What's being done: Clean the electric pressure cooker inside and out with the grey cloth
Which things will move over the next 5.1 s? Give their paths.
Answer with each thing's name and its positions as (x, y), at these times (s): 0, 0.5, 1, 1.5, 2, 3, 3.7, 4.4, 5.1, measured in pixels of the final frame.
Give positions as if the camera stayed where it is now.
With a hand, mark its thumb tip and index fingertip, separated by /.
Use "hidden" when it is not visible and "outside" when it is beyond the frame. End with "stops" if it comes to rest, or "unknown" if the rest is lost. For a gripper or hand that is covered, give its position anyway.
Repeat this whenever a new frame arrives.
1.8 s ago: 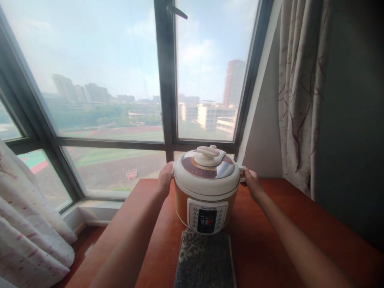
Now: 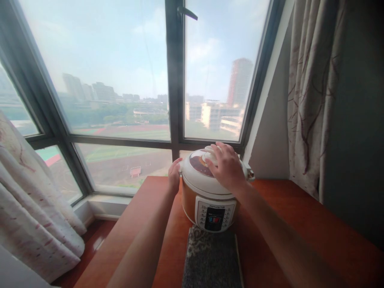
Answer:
grey patterned cloth: (212, 259) (215, 260) (217, 261) (218, 147) (220, 159) (223, 158) (262, 130) (213, 156) (222, 150)
left hand: (179, 163)/(182, 160) (180, 164)/(182, 159) (180, 163)/(182, 159) (179, 163)/(182, 159) (179, 163)/(181, 158) (192, 162)/(199, 157) stops

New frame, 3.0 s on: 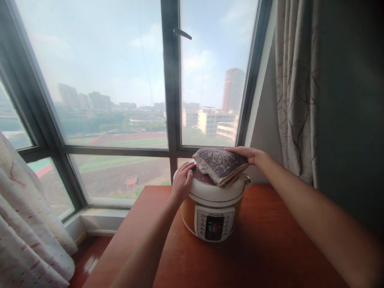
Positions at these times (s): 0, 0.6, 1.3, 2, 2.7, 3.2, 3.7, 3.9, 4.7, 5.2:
grey patterned cloth: (220, 165) (256, 137) (210, 163) (219, 158) (233, 178) (237, 178) (238, 167) (238, 170) (239, 174) (243, 174)
right hand: (224, 151)/(224, 158) (246, 120)/(247, 121) (201, 166)/(210, 150) (214, 157)/(215, 155) (230, 193)/(225, 177) (232, 181)/(228, 169) (233, 162)/(232, 164) (236, 165)/(233, 165) (238, 173)/(235, 165) (241, 169)/(238, 168)

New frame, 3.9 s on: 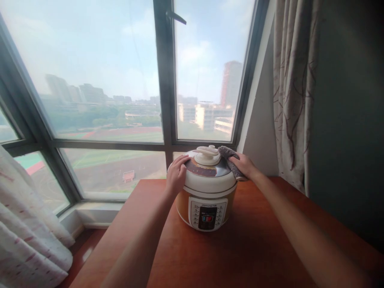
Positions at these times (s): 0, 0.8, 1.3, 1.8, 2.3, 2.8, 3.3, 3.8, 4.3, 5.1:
grey patterned cloth: (232, 162) (233, 167) (236, 166) (223, 176) (216, 173) (196, 161) (199, 176) (235, 174) (237, 164) (244, 169)
left hand: (183, 165)/(191, 159) (184, 164)/(191, 159) (184, 165)/(191, 160) (184, 165)/(191, 159) (175, 163)/(176, 157) unknown
right hand: (230, 158)/(227, 158) (232, 165)/(229, 158) (235, 162)/(232, 160) (216, 185)/(214, 172) (190, 182)/(190, 166) (173, 162)/(175, 157) (178, 196)/(175, 178) (235, 176)/(232, 163) (233, 153)/(233, 159) (248, 165)/(242, 171)

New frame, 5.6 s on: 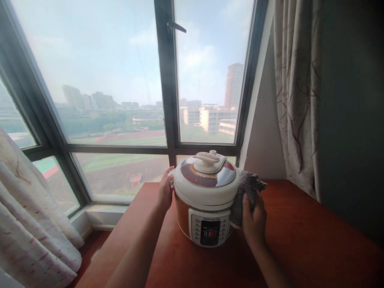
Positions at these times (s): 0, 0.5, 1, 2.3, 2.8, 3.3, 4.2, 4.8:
grey patterned cloth: (245, 194) (246, 176) (248, 183) (209, 184) (241, 190) (237, 189) (231, 187) (201, 176)
left hand: (174, 175)/(174, 168) (174, 175)/(174, 168) (173, 175)/(174, 169) (173, 175)/(174, 169) (172, 175)/(173, 169) (172, 176)/(173, 169) (173, 176)/(173, 169) (184, 169)/(188, 161)
right hand: (247, 197)/(247, 188) (245, 162)/(242, 166) (250, 182)/(248, 176) (185, 207)/(179, 189) (239, 191)/(238, 174) unknown

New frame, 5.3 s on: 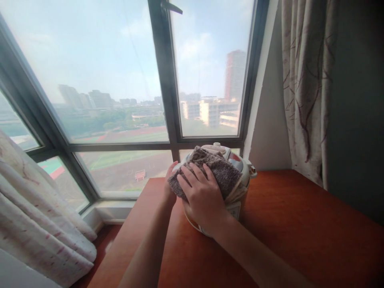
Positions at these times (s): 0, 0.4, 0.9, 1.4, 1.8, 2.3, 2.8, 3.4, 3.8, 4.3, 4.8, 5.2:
grey patterned cloth: (208, 174) (239, 178) (238, 157) (240, 163) (233, 152) (237, 153) (221, 144) (196, 148) (213, 144) (207, 145) (209, 143) (201, 146)
right hand: (181, 192)/(176, 176) (233, 183)/(235, 165) (234, 148)/(233, 151) (239, 157)/(235, 155) (227, 144)/(225, 144) (232, 145)/(229, 145) (213, 138)/(211, 141) (202, 143)/(194, 145) (231, 145)/(227, 139) (231, 152)/(227, 151) stops

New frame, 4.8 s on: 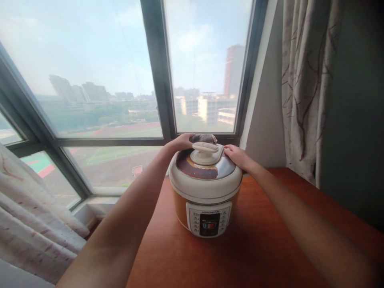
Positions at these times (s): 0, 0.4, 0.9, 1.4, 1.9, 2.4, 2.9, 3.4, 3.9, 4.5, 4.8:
grey patterned cloth: (203, 140) (194, 143) (176, 160) (181, 157) (182, 154) (177, 175) (178, 155) (195, 176) (217, 203) (178, 151) (194, 143)
left hand: (200, 148)/(200, 140) (191, 147)/(190, 147) (166, 172)/(170, 169) (187, 152)/(190, 145) (176, 158)/(180, 149) (181, 199)/(170, 176) (179, 155)/(179, 151) unknown

